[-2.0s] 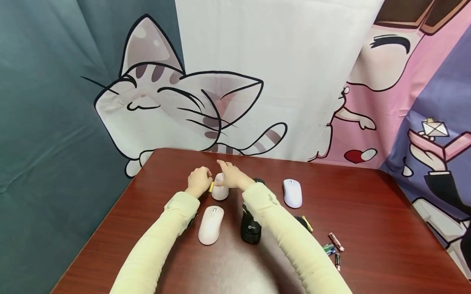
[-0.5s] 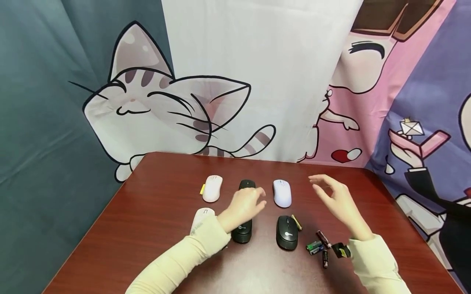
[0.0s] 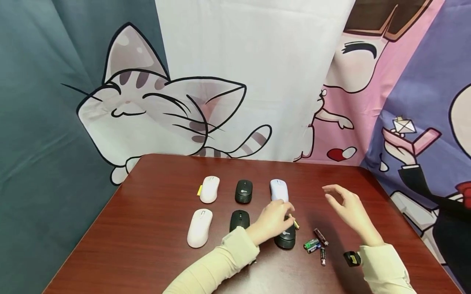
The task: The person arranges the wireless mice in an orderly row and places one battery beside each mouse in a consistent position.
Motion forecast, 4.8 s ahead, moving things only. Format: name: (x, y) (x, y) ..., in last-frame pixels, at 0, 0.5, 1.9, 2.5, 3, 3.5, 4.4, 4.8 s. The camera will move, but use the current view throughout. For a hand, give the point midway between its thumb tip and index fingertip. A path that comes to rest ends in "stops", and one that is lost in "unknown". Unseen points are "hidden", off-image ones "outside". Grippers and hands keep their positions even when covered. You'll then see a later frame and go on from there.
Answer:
left hand: (293, 216) (305, 226) (303, 224) (304, 222) (295, 218) (270, 209) (232, 202) (228, 196)
right hand: (326, 193) (330, 196) (347, 202) (344, 201) (333, 197) (320, 189) (271, 178) (251, 181)

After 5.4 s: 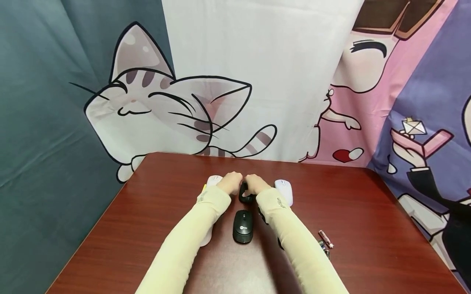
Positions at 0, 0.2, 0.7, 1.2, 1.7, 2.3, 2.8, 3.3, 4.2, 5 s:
left hand: (237, 189) (237, 188) (240, 185) (242, 183) (240, 185) (240, 184) (240, 172) (254, 174) (293, 212) (319, 239)
right hand: (243, 192) (243, 192) (243, 191) (244, 191) (243, 190) (243, 191) (246, 182) (270, 172) (323, 184) (358, 202)

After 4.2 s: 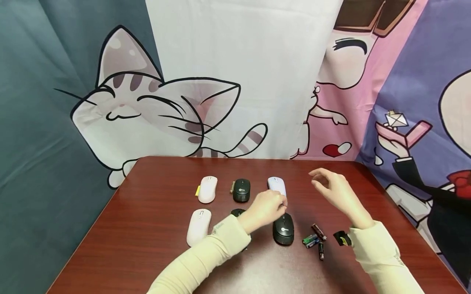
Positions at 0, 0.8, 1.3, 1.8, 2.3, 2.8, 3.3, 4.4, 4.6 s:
left hand: (285, 208) (311, 233) (315, 236) (318, 239) (318, 237) (315, 227) (296, 215) (267, 191) (265, 188)
right hand: (312, 179) (346, 194) (345, 197) (346, 199) (343, 201) (333, 197) (318, 194) (285, 179) (275, 182)

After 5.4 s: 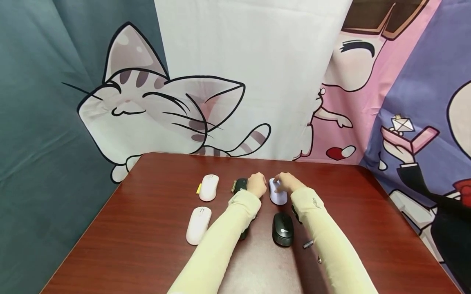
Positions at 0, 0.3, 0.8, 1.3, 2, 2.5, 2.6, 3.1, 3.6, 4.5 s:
left hand: (264, 187) (264, 186) (267, 187) (268, 187) (266, 187) (264, 189) (264, 187) (268, 182) (278, 188) (300, 223)
right hand: (275, 188) (275, 189) (275, 189) (275, 189) (275, 188) (275, 188) (274, 186) (278, 175) (291, 167) (319, 176)

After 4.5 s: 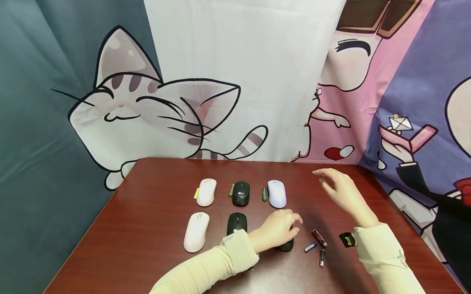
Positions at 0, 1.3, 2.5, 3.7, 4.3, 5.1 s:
blue battery: (311, 247) hidden hidden hidden (248, 207) (202, 208)
left hand: (299, 227) (317, 247) (321, 246) (286, 222) (249, 209) (202, 210)
right hand: (317, 178) (331, 200) (330, 202) (314, 196) (289, 193) (246, 188)

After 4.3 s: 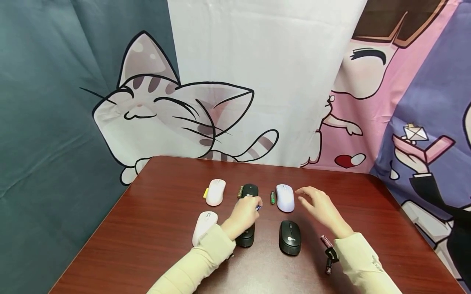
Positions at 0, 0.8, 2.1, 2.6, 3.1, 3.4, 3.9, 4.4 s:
blue battery: (258, 207) (212, 206) (194, 218) (195, 218) (194, 225) (193, 224) hidden hidden
left hand: (258, 211) (212, 209) (192, 220) (194, 222) (195, 221) (194, 221) (192, 223) (191, 224)
right hand: (298, 197) (256, 189) (200, 232) (201, 234) (201, 233) (202, 233) (200, 232) (198, 228)

